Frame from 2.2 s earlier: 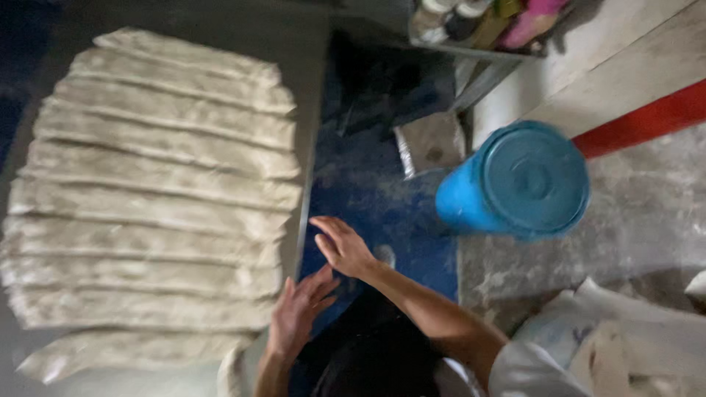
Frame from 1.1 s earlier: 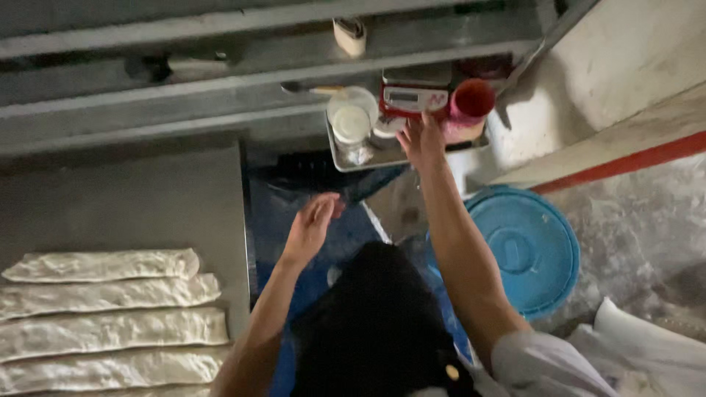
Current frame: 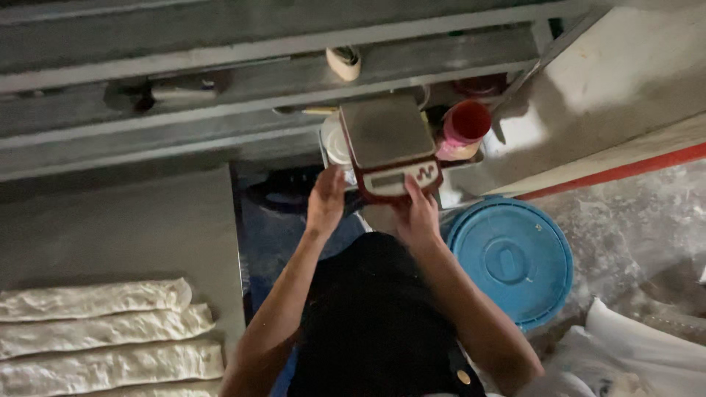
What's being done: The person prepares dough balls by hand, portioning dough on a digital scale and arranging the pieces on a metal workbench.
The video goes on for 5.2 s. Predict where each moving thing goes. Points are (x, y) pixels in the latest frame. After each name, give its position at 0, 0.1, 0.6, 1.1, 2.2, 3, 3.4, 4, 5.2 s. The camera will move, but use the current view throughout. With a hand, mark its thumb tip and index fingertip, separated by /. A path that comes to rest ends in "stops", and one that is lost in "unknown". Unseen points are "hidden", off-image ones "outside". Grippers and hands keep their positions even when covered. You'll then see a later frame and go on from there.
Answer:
red digital scale: (389, 147) (379, 164) (326, 245) outside outside outside stops
left hand: (342, 174)/(341, 163) (340, 177)/(338, 166) (312, 243)/(299, 223) outside/(222, 376) outside outside outside outside outside
right hand: (401, 190)/(407, 175) (395, 210)/(399, 193) (389, 249)/(378, 230) (321, 325)/(305, 327) outside outside outside outside outside

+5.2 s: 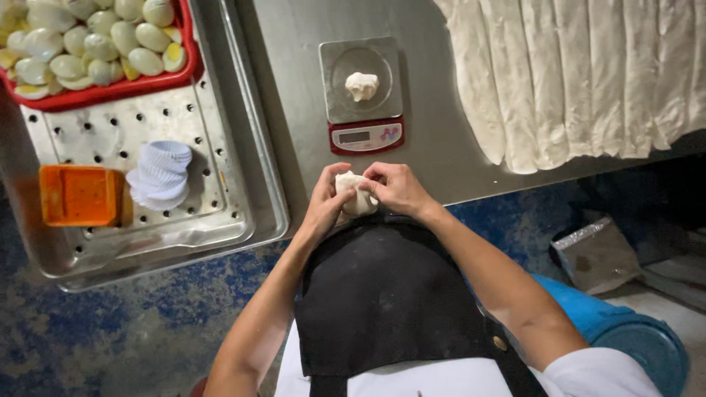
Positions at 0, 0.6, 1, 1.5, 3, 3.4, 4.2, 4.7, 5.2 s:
long dough strip: (354, 193) (359, 184) (358, 186) (351, 175) (357, 188) (383, 183) (355, 194) (355, 191) (345, 195)
ragged dough piece: (361, 86) (361, 86) (361, 86) (361, 86) (361, 86) (361, 86) (399, 66) stops
left hand: (354, 190)/(350, 164) (366, 194)/(355, 158) (359, 194)/(359, 180) (358, 175)/(348, 163) (357, 173)/(364, 175) (390, 185)/(384, 181) (365, 191)/(362, 180) (382, 196)/(376, 164) (376, 185)/(375, 178)
right hand: (362, 180)/(363, 176) (363, 189)/(363, 178) (361, 188)/(357, 180) (338, 131)/(348, 101) (367, 179)/(358, 167) (401, 150)/(398, 151) (395, 79)/(409, 46) (372, 157)/(379, 159) (378, 254)/(362, 229)

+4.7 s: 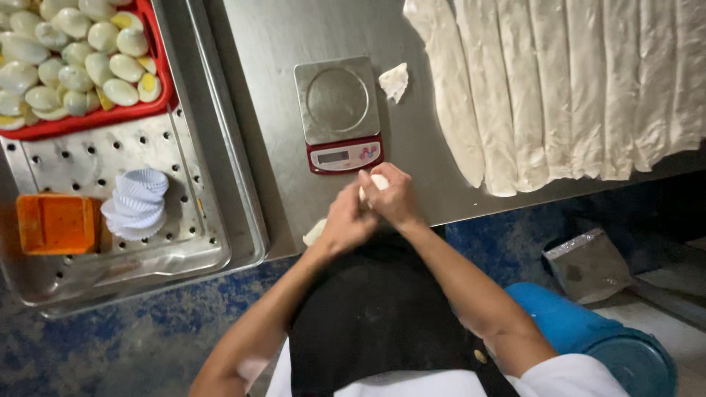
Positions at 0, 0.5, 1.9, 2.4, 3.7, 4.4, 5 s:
small dough ball: hidden (356, 301) (338, 109) stops
left hand: (372, 214)/(365, 182) (368, 199)/(367, 191) (345, 196)/(330, 163) (354, 200)/(352, 195) (370, 209)/(361, 189) (357, 212)/(348, 195) (367, 228)/(349, 187)
right hand: (361, 176)/(369, 176) (361, 289)/(346, 262) (334, 137)/(336, 109) (354, 195)/(354, 191) (340, 140)/(343, 108) (355, 199)/(356, 194) (323, 123)/(326, 96)

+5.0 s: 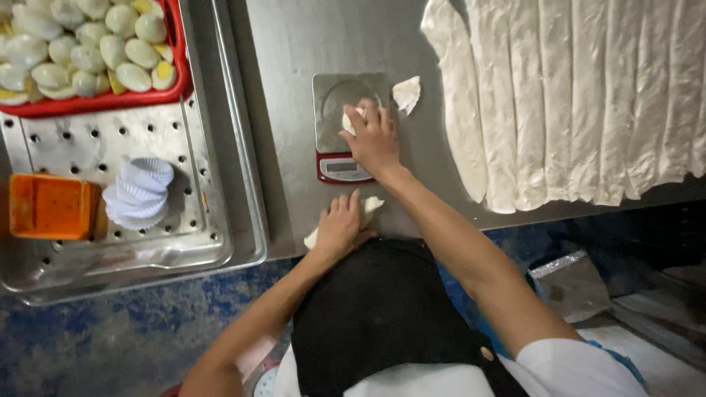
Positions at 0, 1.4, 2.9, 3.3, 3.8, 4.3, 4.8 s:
long dough strip: (344, 221) (360, 230) (346, 204) (338, 200) (353, 204) (340, 204) (332, 222)
small dough ball: (353, 118) (378, 47) stops
small dough ball: hidden (374, 193) (350, 114) stops
left hand: (372, 234)/(358, 192) (376, 233)/(378, 219) (365, 204)/(353, 197) (344, 198)/(350, 206) (360, 200)/(363, 201) (347, 199)/(346, 185) (374, 211)/(368, 201)
right hand: (340, 128)/(346, 102) (357, 257)/(376, 150) (367, 146)/(367, 139) (345, 205)/(338, 185) (366, 144)/(363, 127) (352, 202)/(348, 192) (372, 138)/(370, 145)

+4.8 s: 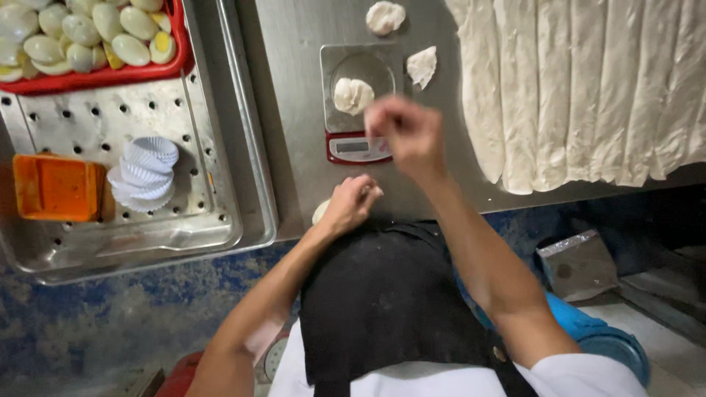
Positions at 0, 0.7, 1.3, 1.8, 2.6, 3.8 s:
long dough strip: (336, 206) (335, 166) (364, 183) (344, 172) (324, 202) (346, 199)
small dough ball: (353, 96) (353, 96) (353, 96) (353, 96) (341, 19) outside
small dough ball: hidden hidden hidden (330, 290) (364, 87) (364, 87)
left hand: (380, 195)/(374, 184) (332, 179)/(340, 176) (369, 189)/(367, 171) (344, 176)/(339, 179) (333, 202)/(331, 194) (351, 201)/(346, 199)
right hand: (377, 118)/(375, 126) (340, 108)/(338, 117) (360, 164)/(369, 164) (327, 312)/(320, 295) (342, 9)/(350, 3) (352, 168)/(351, 171)

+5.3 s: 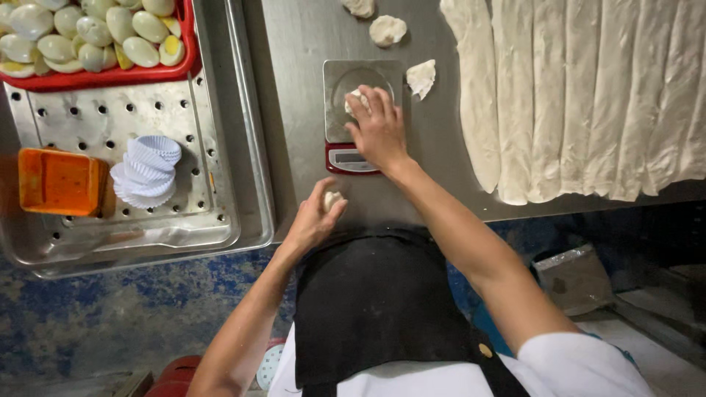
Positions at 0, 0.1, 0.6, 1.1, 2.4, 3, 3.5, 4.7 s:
long dough strip: (331, 201) (333, 203) (343, 151) hidden hidden hidden hidden hidden
long dough strip: (477, 93) (477, 93) (477, 93) (499, 92) (391, 197) (416, 187) (407, 190) (370, 202)
small dough ball: (355, 103) (355, 96) outside stops
left hand: (346, 201)/(337, 190) (350, 204)/(337, 206) (324, 142)/(345, 131) (446, 41)/(447, 16) (411, 133)/(418, 100) (433, 69)/(442, 29) (454, 196)/(462, 126) (388, 184)/(385, 169)
right hand: (351, 124)/(355, 99) (349, 97)/(352, 86) (364, 72)/(366, 50) (472, 178)/(510, 168) (438, 188)/(465, 155) (438, 181)/(456, 164) (454, 155)/(447, 162) (387, 115)/(395, 88)

